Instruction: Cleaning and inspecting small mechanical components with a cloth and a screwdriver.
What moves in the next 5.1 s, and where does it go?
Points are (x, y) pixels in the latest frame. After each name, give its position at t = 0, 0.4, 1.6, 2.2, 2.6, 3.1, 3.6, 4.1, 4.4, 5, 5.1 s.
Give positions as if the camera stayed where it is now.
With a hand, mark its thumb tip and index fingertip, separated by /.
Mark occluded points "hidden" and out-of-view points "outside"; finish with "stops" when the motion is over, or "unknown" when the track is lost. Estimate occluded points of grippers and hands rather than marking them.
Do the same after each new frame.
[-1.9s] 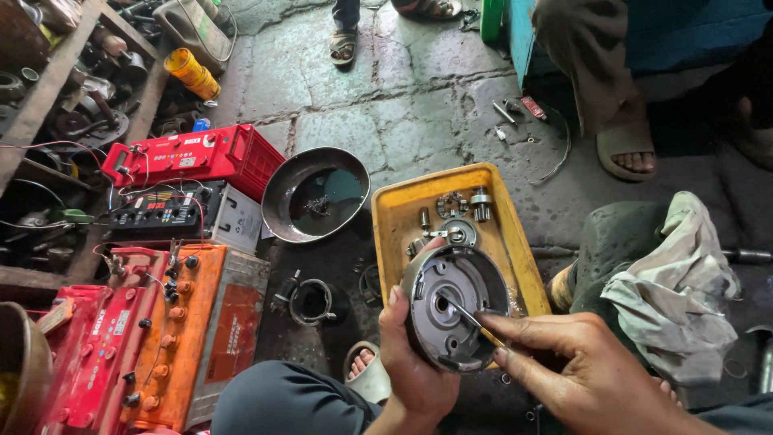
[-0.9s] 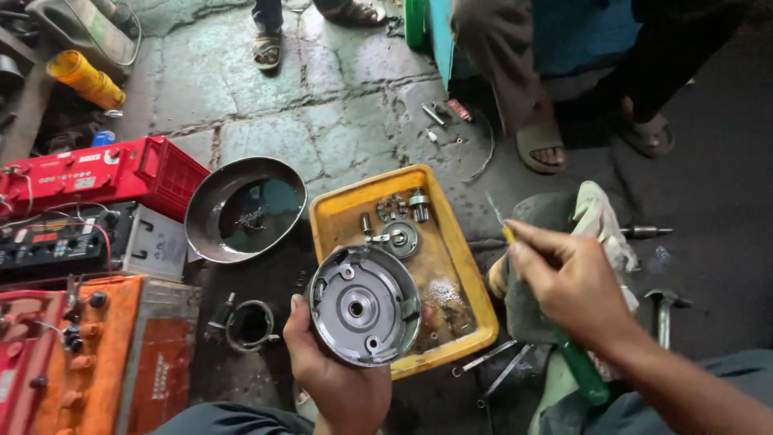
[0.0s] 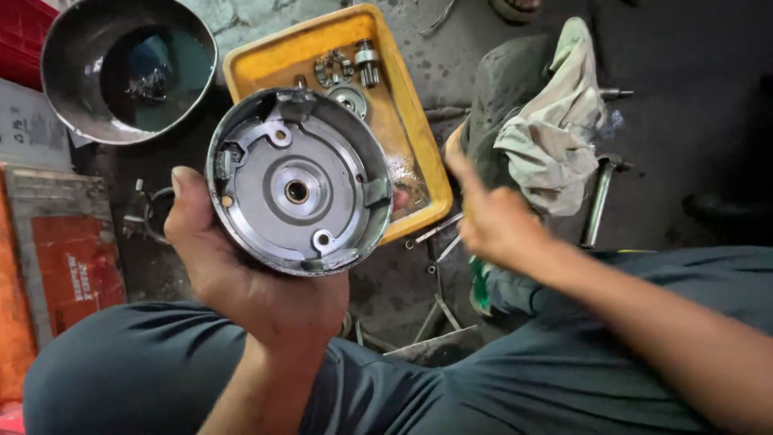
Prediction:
round metal motor end cover: (298, 184) (316, 188) (351, 218) (413, 292) (387, 271) (377, 281) (384, 255) (378, 244) (396, 250) (392, 243) (390, 246)
green-handled screwdriver with yellow shaft: (477, 260) (456, 271) (440, 317) stops
stained white cloth: (553, 133) (553, 133) (654, 144) (431, 183) (413, 199) (499, 170) (503, 187) (460, 201) (416, 197) (516, 189) (589, 151)
left hand: (168, 182)/(264, 135) (200, 180)/(265, 127) (201, 172)/(351, 128) (352, 263)/(409, 180) (320, 230)/(372, 180) (279, 212)/(394, 201) (275, 194)/(395, 178) (282, 213)/(369, 162) (443, 285)/(374, 159) (427, 300)/(357, 172) (426, 299)/(356, 167)
right hand: (467, 220)/(463, 148) (453, 251)/(455, 209) (703, 66)/(698, 56) (426, 219)/(402, 136) (437, 216)/(399, 139) (491, 164)/(473, 126) (475, 177)/(470, 149) (449, 213)/(436, 153) (421, 228)/(377, 187) (479, 83)/(459, 109) (467, 110)/(456, 126)

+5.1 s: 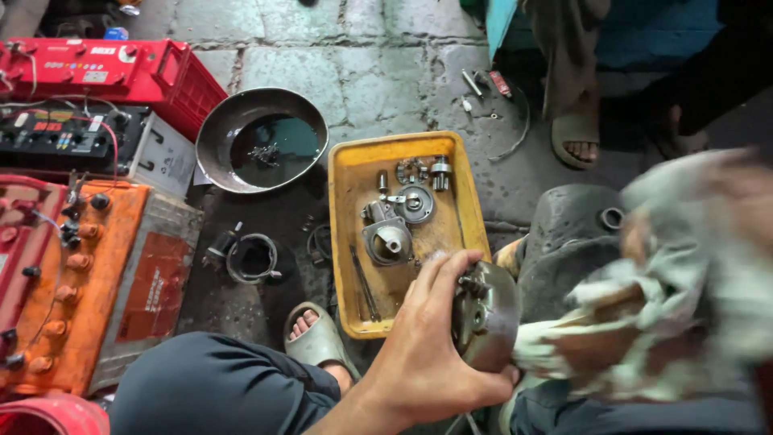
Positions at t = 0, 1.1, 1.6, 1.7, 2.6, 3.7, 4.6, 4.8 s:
round metal motor end cover: (486, 317) (467, 297) (466, 266) (467, 240) (524, 187) (524, 234) (464, 246) (498, 282)
stained white cloth: (658, 284) (482, 293) (494, 285) (502, 248) (554, 254) (556, 304) (563, 257) (612, 231)
left hand: (508, 370)/(470, 249) (480, 316)/(429, 224) (467, 297)/(497, 241) (461, 265)/(461, 222) (509, 303)/(503, 278) (454, 262)/(497, 214) (463, 267)/(442, 225) (491, 292)/(471, 252)
right hand: (552, 225)/(537, 235) (491, 246)/(489, 248) (494, 246)/(466, 247) (511, 208)/(487, 215) (605, 150)/(549, 157) (569, 249)/(541, 238) (593, 203)/(555, 224) (696, 171)/(624, 179)

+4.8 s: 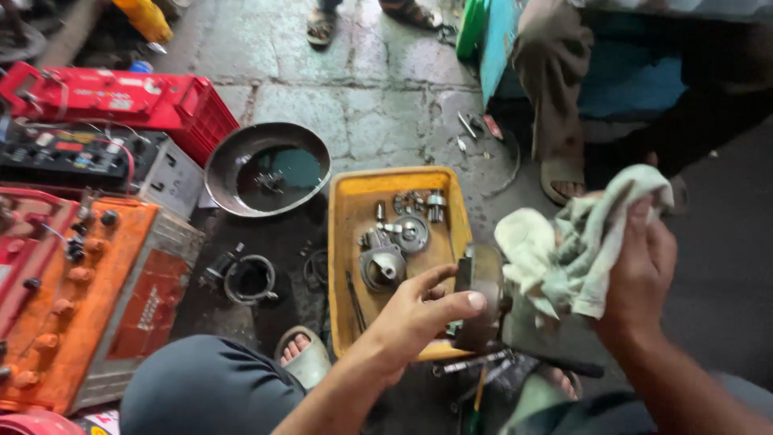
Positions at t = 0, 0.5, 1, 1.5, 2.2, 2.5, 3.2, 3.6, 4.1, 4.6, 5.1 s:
round metal motor end cover: (481, 297) (482, 336) (477, 345) (464, 338) (447, 320) (459, 307) (461, 304) (450, 313) (466, 317) (474, 321) (464, 309)
stained white cloth: (577, 251) (513, 293) (489, 322) (484, 318) (469, 297) (487, 319) (479, 388) (509, 277) (554, 369) (540, 341) (607, 252)
left hand: (472, 302)/(458, 272) (448, 268)/(444, 287) (483, 274)/(461, 317) (456, 294)/(445, 325) (430, 249)/(428, 297) (425, 270)/(420, 313) (399, 272)/(405, 313) (427, 258)/(416, 310) (380, 244)/(403, 291) (414, 244)/(500, 258) (396, 248)/(479, 250)
right hand: (640, 200)/(586, 207) (505, 255)/(499, 300) (474, 275)/(471, 316) (479, 268)/(464, 311) (461, 337)/(452, 286) (494, 313)/(473, 278) (485, 317)/(458, 303) (486, 317)/(483, 274) (522, 285)/(501, 292) (508, 270)/(493, 278) (648, 195)/(611, 190)

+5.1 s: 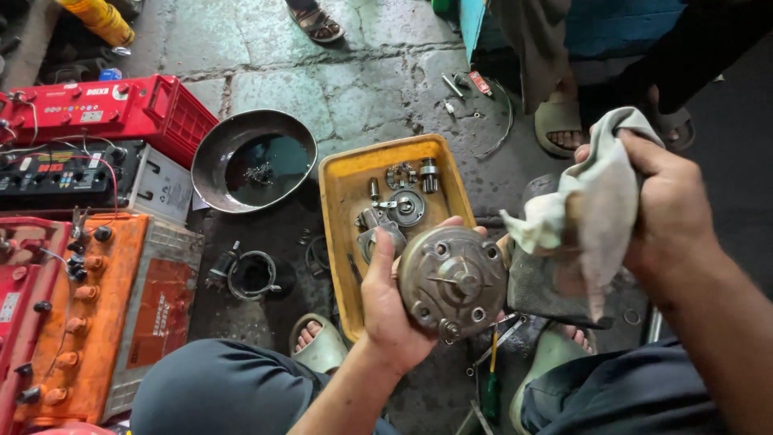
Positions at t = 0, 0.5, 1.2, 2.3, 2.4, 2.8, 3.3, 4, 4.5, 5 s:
round metal motor end cover: (452, 282) (446, 283) (400, 250) (457, 278) (452, 277) (433, 267) (418, 259) (420, 254) (416, 252) (412, 248)
stained white cloth: (594, 205) (464, 256) (447, 245) (581, 264) (573, 265) (484, 319) (552, 310) (461, 313) (559, 305) (439, 295)
left hand: (375, 229)/(462, 220) (379, 225)/(458, 221) (329, 232)/(386, 197) (357, 227)/(452, 205) (359, 233)/(447, 206) (355, 255)/(408, 210) (337, 244)/(391, 204) (362, 250)/(396, 214) (338, 228)/(394, 198) (350, 237)/(392, 200)
right hand: (632, 139)/(594, 139) (477, 282)/(443, 259) (449, 279)/(450, 253) (618, 207)/(617, 195) (592, 216)/(591, 199) (486, 276)/(469, 242) (545, 245)/(520, 263) (458, 285)/(465, 291) (540, 242)/(503, 248) (439, 327)/(437, 294)

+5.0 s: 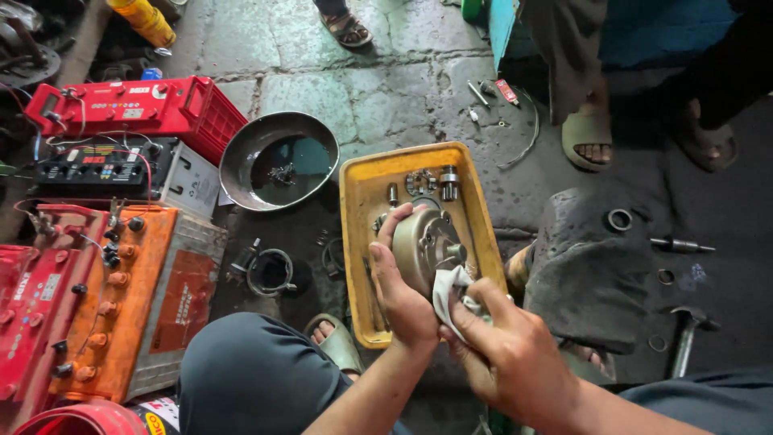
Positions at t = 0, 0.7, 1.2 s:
round metal motor end cover: (429, 254) (466, 288) (470, 306)
stained white cloth: (453, 300) (533, 277) (515, 299)
left hand: (369, 241)/(411, 207) (393, 252)/(455, 226) (404, 241)/(473, 237)
right hand: (452, 331)/(451, 299) (530, 229)/(515, 222) (493, 279)/(490, 262)

